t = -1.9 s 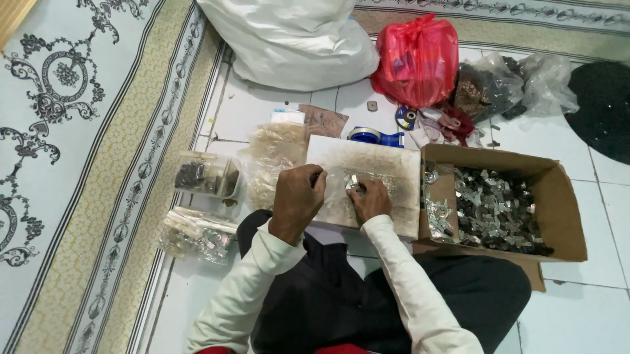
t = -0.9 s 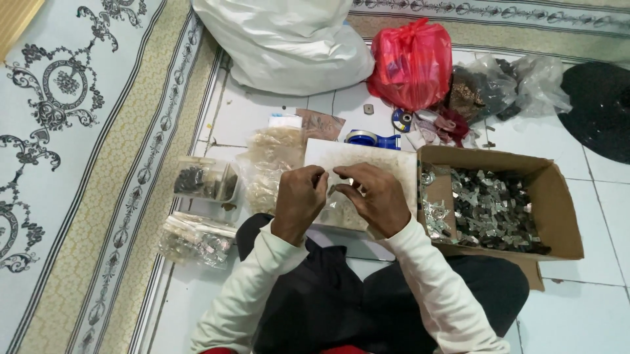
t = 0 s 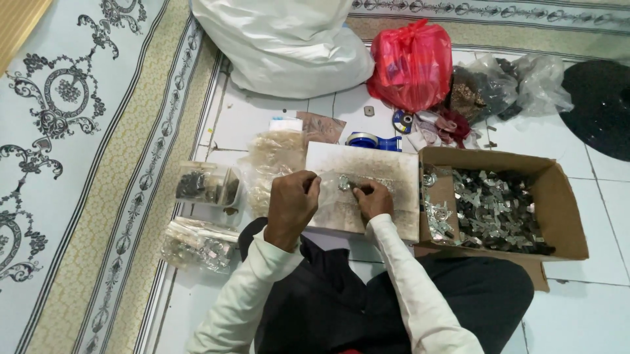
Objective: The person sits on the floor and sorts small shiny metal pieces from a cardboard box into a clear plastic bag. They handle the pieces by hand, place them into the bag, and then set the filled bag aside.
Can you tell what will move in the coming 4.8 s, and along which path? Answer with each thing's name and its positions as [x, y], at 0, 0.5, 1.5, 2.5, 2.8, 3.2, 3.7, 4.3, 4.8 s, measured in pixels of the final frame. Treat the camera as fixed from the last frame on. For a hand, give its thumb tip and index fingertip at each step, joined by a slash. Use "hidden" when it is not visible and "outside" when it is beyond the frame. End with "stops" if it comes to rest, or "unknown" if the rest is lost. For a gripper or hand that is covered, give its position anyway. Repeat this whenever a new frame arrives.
right hand: [354, 191]/[360, 187] [365, 190]/[369, 180] [335, 182]/[326, 175] [352, 195]/[357, 181] [352, 197]/[355, 188] [356, 176]/[357, 170] [330, 192]/[335, 179] [351, 187]/[342, 175] [356, 184]/[355, 180]

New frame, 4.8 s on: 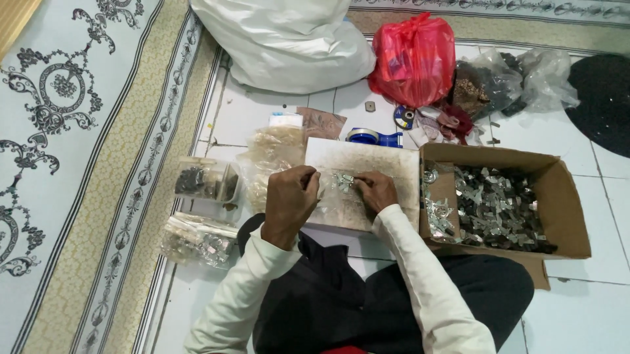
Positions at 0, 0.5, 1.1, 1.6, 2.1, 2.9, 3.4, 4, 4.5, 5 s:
right hand: [357, 181]/[356, 177] [341, 185]/[343, 173] [356, 174]/[357, 166] [350, 186]/[351, 183] [355, 184]/[358, 179] [358, 186]/[364, 180] [330, 187]/[341, 183] [355, 187]/[356, 178] [352, 185]/[352, 172] [349, 185]/[351, 178]

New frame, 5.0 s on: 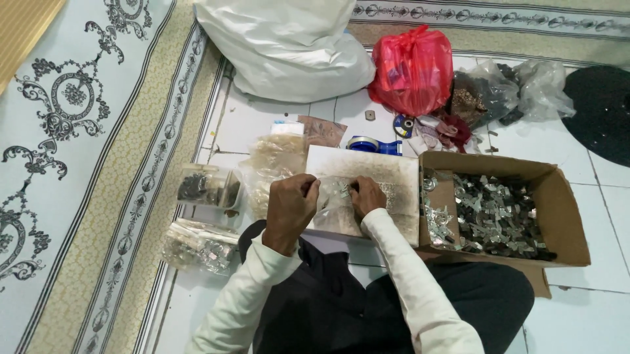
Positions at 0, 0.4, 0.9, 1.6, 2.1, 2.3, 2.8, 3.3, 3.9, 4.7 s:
small shiny metal piece: hidden hidden hidden hidden [347, 186] [360, 170] [329, 187] hidden hidden hidden
right hand: [351, 192]/[353, 185] [350, 193]/[352, 187] [342, 194]/[339, 181] [342, 189]/[340, 180] [348, 187]/[352, 183] [358, 172]/[366, 166] [336, 188]/[330, 182] [343, 194]/[331, 185] [347, 188]/[348, 190] [354, 188]/[348, 185]

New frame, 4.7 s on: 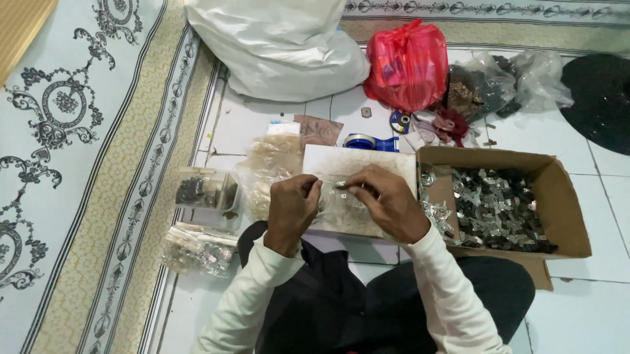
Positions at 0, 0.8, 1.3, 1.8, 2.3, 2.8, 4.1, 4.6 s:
right hand: [349, 187]/[343, 183] [344, 193]/[339, 188] [340, 198]/[340, 195] [350, 191]/[349, 187] [328, 191]/[326, 182] [337, 191]/[338, 176] [346, 193]/[347, 187] [347, 195]/[352, 186]

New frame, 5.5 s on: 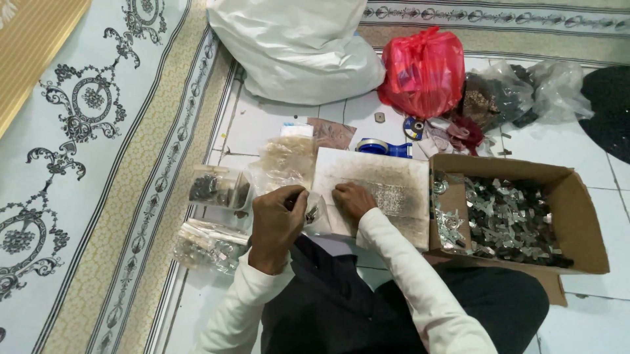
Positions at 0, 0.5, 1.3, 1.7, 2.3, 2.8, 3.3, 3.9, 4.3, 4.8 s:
clear plastic bag: [315, 211] [322, 211] [331, 207] [349, 204] [365, 208] [355, 213] [363, 218] [372, 213] [377, 201] [374, 164]
left hand: [306, 192]/[310, 192] [313, 188]/[317, 187] [328, 187]/[330, 189] [347, 185]/[349, 187] [357, 194]/[362, 188] [343, 190]/[346, 188] [362, 204]/[365, 197] [361, 211]/[366, 209] [359, 186]/[363, 182] [359, 153]/[366, 143]
right hand: [336, 198]/[338, 197] [342, 198]/[337, 189] [372, 182]/[380, 175] [353, 203]/[353, 191] [386, 217]/[384, 209] [365, 227]/[374, 228] [385, 223]/[393, 220] [387, 228]/[393, 218] [405, 197]/[403, 193] [405, 155]/[405, 134]

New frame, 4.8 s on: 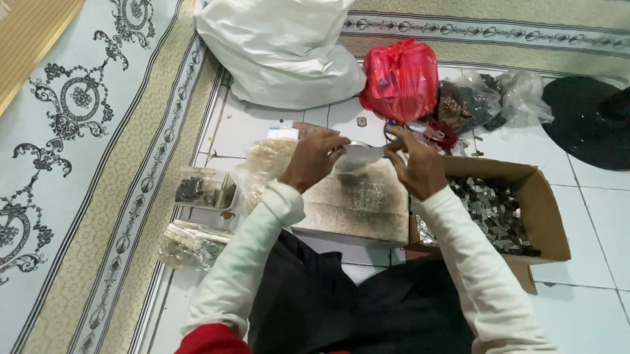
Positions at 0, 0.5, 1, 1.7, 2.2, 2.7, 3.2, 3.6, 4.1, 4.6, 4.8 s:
clear plastic bag: [358, 160] [348, 210] [350, 212] [347, 212] [346, 213] [347, 200] stops
left hand: [343, 150]/[350, 141] [338, 236]/[341, 222] [345, 197]/[345, 176] [321, 241]/[337, 213] [322, 237]/[338, 215] [330, 225]/[331, 222] [330, 219]/[328, 202] [328, 222]/[333, 213] [331, 225]/[334, 219] stops
right hand: [386, 152]/[386, 132] [366, 234]/[361, 216] [356, 200]/[362, 178] [365, 259]/[353, 218] [361, 250]/[352, 216] [360, 231]/[360, 229] [360, 220]/[366, 223] [359, 221]/[367, 223] [363, 222]/[360, 208] [360, 228]/[358, 218] [356, 232]/[355, 219]

